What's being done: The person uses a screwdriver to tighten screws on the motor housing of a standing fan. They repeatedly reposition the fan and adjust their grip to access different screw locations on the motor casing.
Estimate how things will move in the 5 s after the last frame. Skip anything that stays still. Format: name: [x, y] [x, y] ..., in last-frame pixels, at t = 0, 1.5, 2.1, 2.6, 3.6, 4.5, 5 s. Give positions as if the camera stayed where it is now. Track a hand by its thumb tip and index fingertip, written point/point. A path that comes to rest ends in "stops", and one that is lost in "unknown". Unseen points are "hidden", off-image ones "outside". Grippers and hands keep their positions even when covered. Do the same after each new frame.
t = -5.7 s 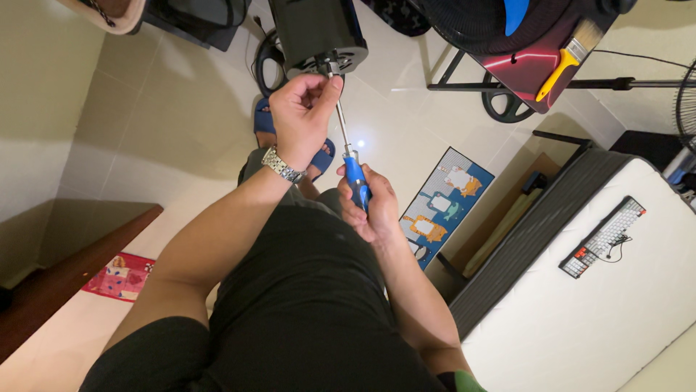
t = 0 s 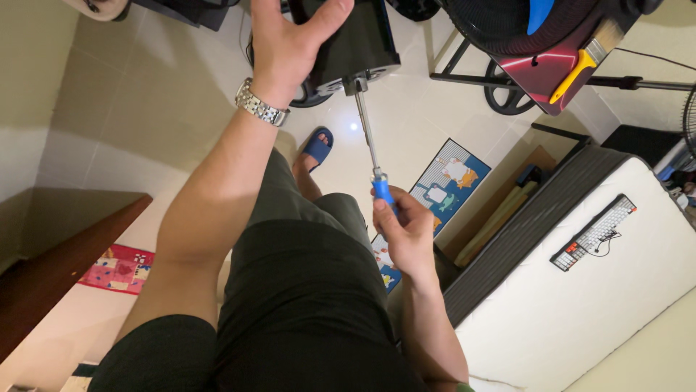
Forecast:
blue-handled screwdriver: [376, 168] [372, 167] [373, 170] [371, 169] [372, 163] [372, 164] [391, 177]
right hand: [379, 199]/[374, 196] [386, 193]/[366, 196] [384, 193]/[372, 192] [379, 194]/[370, 191] [384, 194]/[378, 182] [367, 199]/[385, 184] [375, 198]/[389, 192]

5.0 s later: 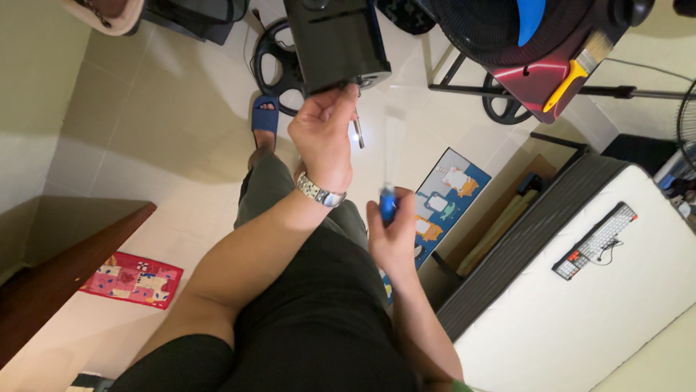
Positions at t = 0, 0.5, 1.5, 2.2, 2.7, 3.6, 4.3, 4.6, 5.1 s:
blue-handled screwdriver: [388, 180] [298, 148] [293, 32] [292, 27] [292, 29] [293, 31] [391, 124] [415, 7] [262, 16]
black standing fan with bare motor housing: [337, 41] [337, 41] [340, 23] [339, 20] [340, 22] [339, 15] [346, 4] stops
small metal screw: hidden hidden hidden hidden [353, 91] [390, 110] hidden hidden hidden
left hand: [352, 92]/[349, 95] [306, 151]/[329, 157] [341, 72]/[340, 9] [341, 70]/[337, 2] [342, 73]/[336, 3] [345, 69]/[341, 10] [371, 105]/[388, 91] [417, 27]/outside [327, 11]/[292, 14]
right hand: [373, 200]/[386, 194] [339, 178]/[336, 160] [344, 93]/[351, 94] [344, 93]/[351, 95] [344, 95]/[351, 95] [389, 113]/[384, 109] [383, 114]/[381, 90] [427, 3]/outside outside

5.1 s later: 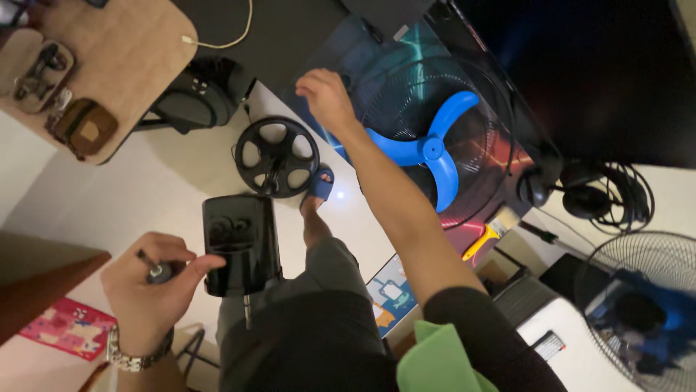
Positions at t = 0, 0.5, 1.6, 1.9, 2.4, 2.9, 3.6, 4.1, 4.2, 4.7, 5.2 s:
blue-handled screwdriver: [155, 270] [128, 290] [303, 381] outside outside outside outside outside stops
black standing fan with bare motor housing: [241, 245] [241, 245] [255, 206] [263, 177] [346, 248] [376, 299] [376, 372] stops
left hand: [219, 255]/[186, 261] [197, 271]/[162, 277] [234, 229]/[238, 196] [275, 220]/[281, 205] [322, 266]/[330, 256] [351, 307]/[368, 295] [357, 316]/[364, 315] outside outside outside [391, 389]/[406, 367]
right hand: [303, 91]/[301, 88] [299, 96]/[292, 73] outside outside outside outside outside outside outside outside outside

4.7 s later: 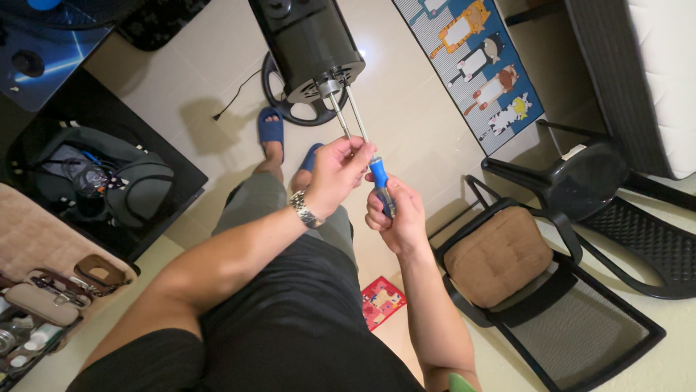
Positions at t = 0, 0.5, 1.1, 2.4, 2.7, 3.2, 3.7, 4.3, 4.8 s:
blue-handled screwdriver: [370, 149] [372, 148] [390, 144] [374, 148] [379, 145] [367, 155] [379, 146] [374, 154] [377, 152]
left hand: [368, 150]/[370, 157] [320, 22]/outside [322, 27]/outside [322, 30]/outside [322, 36]/outside [321, 35]/outside [322, 40]/outside [325, 37]/outside [328, 39]/outside
right hand: [391, 181]/[369, 178] [395, 177]/[371, 177] [400, 171]/[404, 163] [379, 179]/[387, 170] [379, 172]/[397, 166] [374, 172]/[375, 176] [382, 170]/[395, 160] [378, 172]/[375, 178] [377, 172]/[391, 170]

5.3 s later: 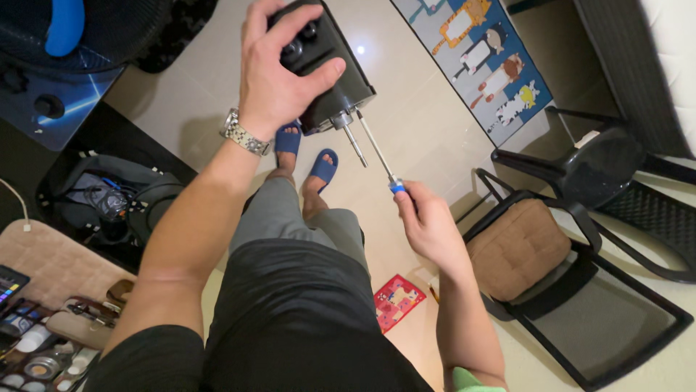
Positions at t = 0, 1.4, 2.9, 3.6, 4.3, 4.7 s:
blue-handled screwdriver: [389, 174] [390, 176] [386, 183] [392, 173] [379, 245] [375, 256]
black standing fan with bare motor housing: [321, 69] [319, 72] [318, 73] [310, 84] stops
left hand: [336, 68]/[314, 15] [338, 72]/[317, 17] [337, 71]/[316, 17] [323, 157]/[333, 157] [391, 194]/[396, 203] [327, 206]/[320, 200]
right hand: [397, 194]/[398, 194] [392, 201]/[391, 200] [398, 200]/[385, 199] [366, 162]/[372, 175] [374, 232]/[376, 240] [371, 247]/[366, 262]

